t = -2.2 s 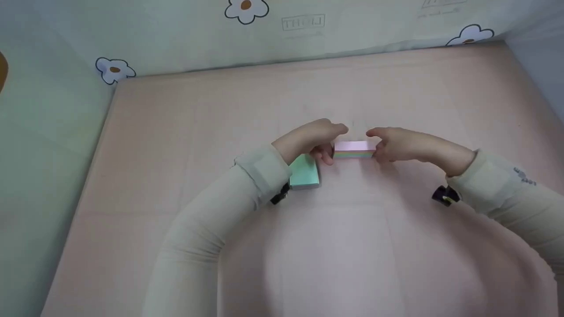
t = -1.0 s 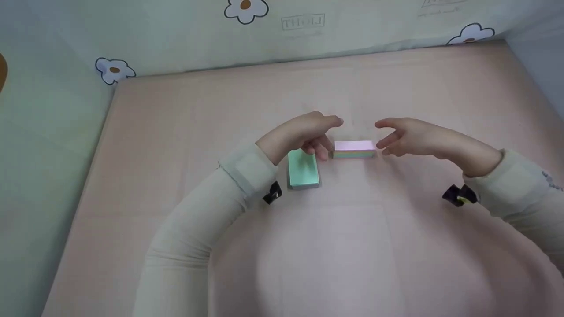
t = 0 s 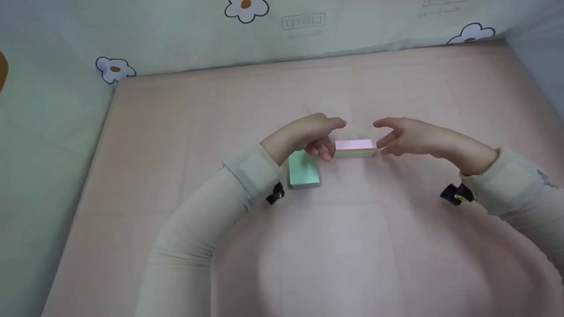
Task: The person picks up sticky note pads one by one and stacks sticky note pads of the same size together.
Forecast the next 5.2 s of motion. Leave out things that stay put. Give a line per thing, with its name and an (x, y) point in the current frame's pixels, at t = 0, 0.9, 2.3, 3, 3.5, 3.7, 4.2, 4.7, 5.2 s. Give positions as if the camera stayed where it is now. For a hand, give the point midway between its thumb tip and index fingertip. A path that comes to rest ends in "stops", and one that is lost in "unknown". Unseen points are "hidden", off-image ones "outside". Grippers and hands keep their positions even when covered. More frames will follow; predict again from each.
left hand: (335, 130) (335, 130) (331, 152) (328, 152) (329, 152) (329, 152) (329, 154) (327, 154) (325, 135)
right hand: (372, 141) (372, 143) (368, 152) (368, 154) (367, 154) (367, 154) (367, 154) (365, 152) (378, 140)

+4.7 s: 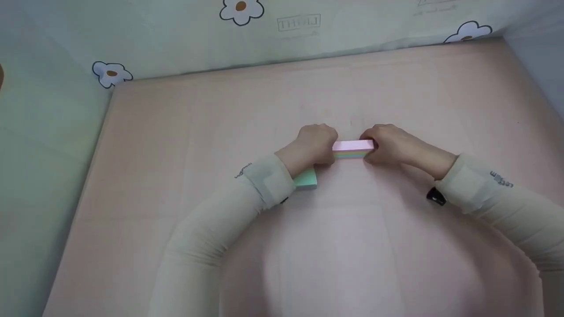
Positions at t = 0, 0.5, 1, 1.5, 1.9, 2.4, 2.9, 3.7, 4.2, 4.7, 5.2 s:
left hand: (324, 155) (322, 136) (330, 127) (331, 129) (333, 128) (334, 128) (334, 128) (335, 131) (282, 106) (279, 157) (287, 162)
right hand: (363, 153) (375, 141) (372, 135) stops

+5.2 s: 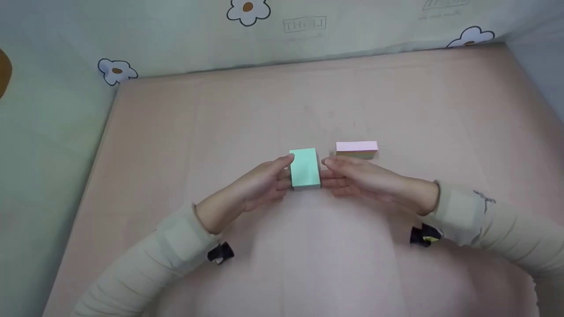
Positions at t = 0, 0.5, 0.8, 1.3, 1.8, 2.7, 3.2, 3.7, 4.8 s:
left hand: (291, 162) (291, 164) (294, 164) (284, 180) (283, 185) (284, 187) (284, 189) (284, 188) (298, 169)
right hand: (319, 167) (320, 167) (320, 166) (323, 180) (325, 185) (324, 186) (325, 184) (323, 185) (300, 167)

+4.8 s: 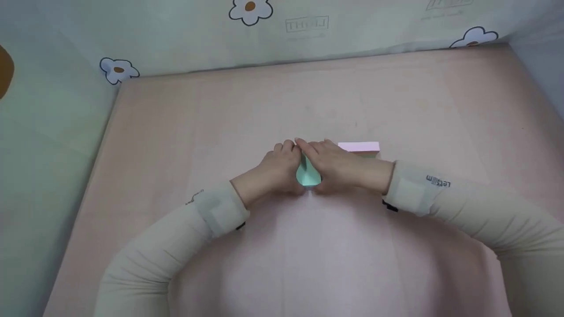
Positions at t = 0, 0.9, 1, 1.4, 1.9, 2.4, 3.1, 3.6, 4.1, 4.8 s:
left hand: (300, 169) (299, 170) (299, 169) (300, 169) (300, 170) (299, 171) (299, 173) (298, 173) (296, 169) (287, 199)
right hand: (301, 167) (301, 168) (301, 167) (301, 168) (301, 167) (305, 168) (306, 172) (307, 172) (312, 170) (328, 195)

